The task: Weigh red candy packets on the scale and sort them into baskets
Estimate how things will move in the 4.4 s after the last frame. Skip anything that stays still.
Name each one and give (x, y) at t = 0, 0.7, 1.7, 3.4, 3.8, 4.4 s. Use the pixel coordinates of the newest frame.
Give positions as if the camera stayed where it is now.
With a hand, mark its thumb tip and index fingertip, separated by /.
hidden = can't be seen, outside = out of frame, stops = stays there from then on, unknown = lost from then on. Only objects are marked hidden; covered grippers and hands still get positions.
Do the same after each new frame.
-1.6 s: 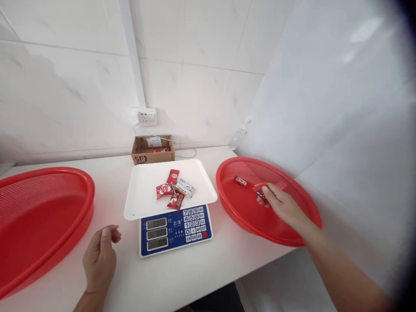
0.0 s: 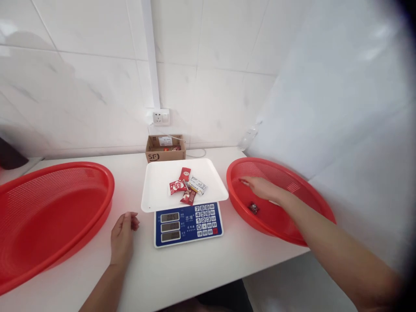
small red and black candy packet: (254, 208) (254, 208) (254, 208) (254, 208) (251, 202) (176, 189)
red candy packet with white label: hidden (198, 178) (196, 186) stops

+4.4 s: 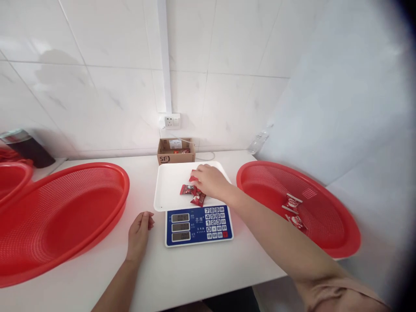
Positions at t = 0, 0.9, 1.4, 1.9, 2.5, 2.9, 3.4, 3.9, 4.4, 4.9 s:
small red and black candy packet: (187, 189) (187, 189) (187, 189) (187, 189) (187, 189) (187, 189) (187, 189) (187, 189) (189, 191) (149, 182)
red candy packet with white label: (207, 187) (207, 187) (202, 193) (191, 183) stops
left hand: (148, 213)/(153, 217) (149, 213)/(154, 217) (149, 213)/(154, 216) (149, 212)/(154, 217) (150, 213)/(153, 215) (150, 212)/(154, 215) (149, 212)/(153, 216) (148, 209)/(148, 209) (187, 195)/(191, 187) (153, 186)/(149, 181)
right hand: (193, 181)/(191, 181) (228, 227)/(223, 226) (208, 203)/(203, 198) (208, 190)/(202, 182) (211, 193)/(210, 185) (213, 192)/(212, 184) (242, 228)/(239, 236) (246, 228)/(243, 240) (246, 230)/(238, 235) (245, 230)/(237, 233)

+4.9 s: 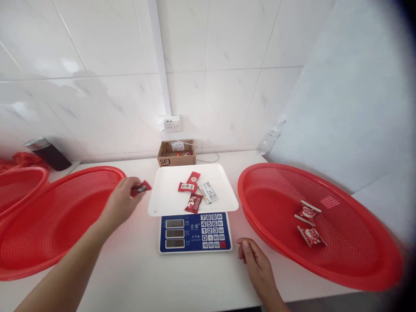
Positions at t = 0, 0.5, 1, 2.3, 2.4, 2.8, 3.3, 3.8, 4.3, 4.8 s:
small red and black candy packet: (140, 187) (97, 198) (111, 207) stops
red candy packet with round logo: (194, 178) (194, 178) (194, 178) (180, 182) (158, 191) (125, 197) (89, 203) (93, 211) (99, 220) (99, 220)
left hand: (145, 190)/(142, 186) (101, 198)/(101, 195) (157, 190)/(158, 183) (182, 176)/(182, 172) (163, 183)/(162, 178) (91, 198)/(88, 197) (95, 200)/(95, 196) (130, 200)/(130, 197) (203, 206)/(196, 195) (191, 211)/(193, 201)

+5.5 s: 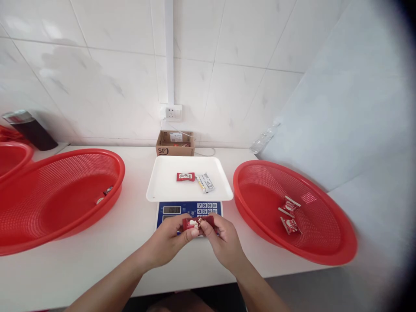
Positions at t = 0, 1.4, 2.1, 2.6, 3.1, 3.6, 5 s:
red candy packet with white label: (185, 176) (185, 176) (190, 175) (195, 207) (212, 239) (200, 231) hidden
dark red candy packet: (198, 224) (96, 204) stops
white and yellow snack packet: (205, 182) (205, 182) (205, 182) (205, 182) (205, 182) (205, 182) (194, 196)
right hand: (202, 221)/(200, 230) (233, 231)/(230, 241) (230, 233)/(230, 245) (230, 235)/(228, 244) (221, 226)/(220, 244) (211, 220)/(210, 238) (202, 191)/(196, 192)

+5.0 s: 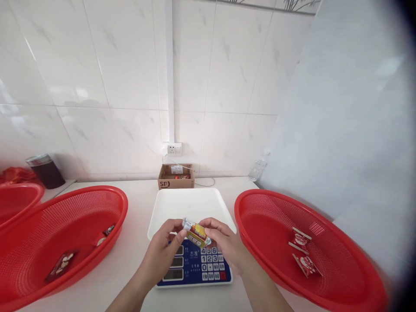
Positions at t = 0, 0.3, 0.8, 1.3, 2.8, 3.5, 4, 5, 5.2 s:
white and yellow snack packet: (197, 232) (196, 234) (197, 235) (193, 231) hidden hidden (108, 234) stops
red packet with gold pattern: hidden hidden hidden hidden hidden hidden (276, 208) (193, 210) (193, 210)
left hand: (185, 230)/(186, 225) (186, 226)/(181, 236) (185, 228)/(183, 236) (178, 224)/(177, 234) unknown
right hand: (204, 227)/(198, 229) (205, 230)/(196, 225) (209, 225)/(205, 241) (217, 226)/(218, 247) (247, 250)/(249, 264) (286, 255)/(275, 228) (272, 209)/(270, 208) (274, 252)/(260, 234) (279, 231)/(275, 231)

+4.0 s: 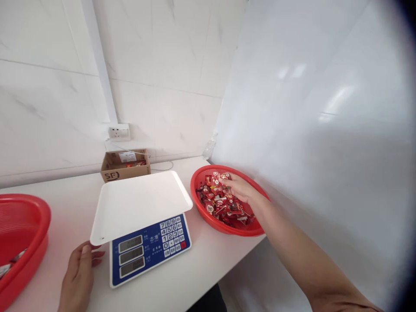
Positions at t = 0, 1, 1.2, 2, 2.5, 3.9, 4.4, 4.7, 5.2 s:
red packet with gold pattern: (221, 179) (149, 199) stops
tiny red candy packet: hidden hidden hidden hidden hidden (146, 194) (96, 217) stops
small dark red candy packet: hidden hidden hidden hidden hidden (163, 181) (147, 182) (158, 195) (164, 197)
right hand: (218, 180)/(217, 180) (220, 212)/(211, 202) (223, 196)/(221, 197) (214, 185)/(213, 183) (211, 192)/(209, 190) (161, 195)/(160, 193) (148, 196)/(146, 197) (159, 199)/(148, 194) (166, 187)/(165, 183)

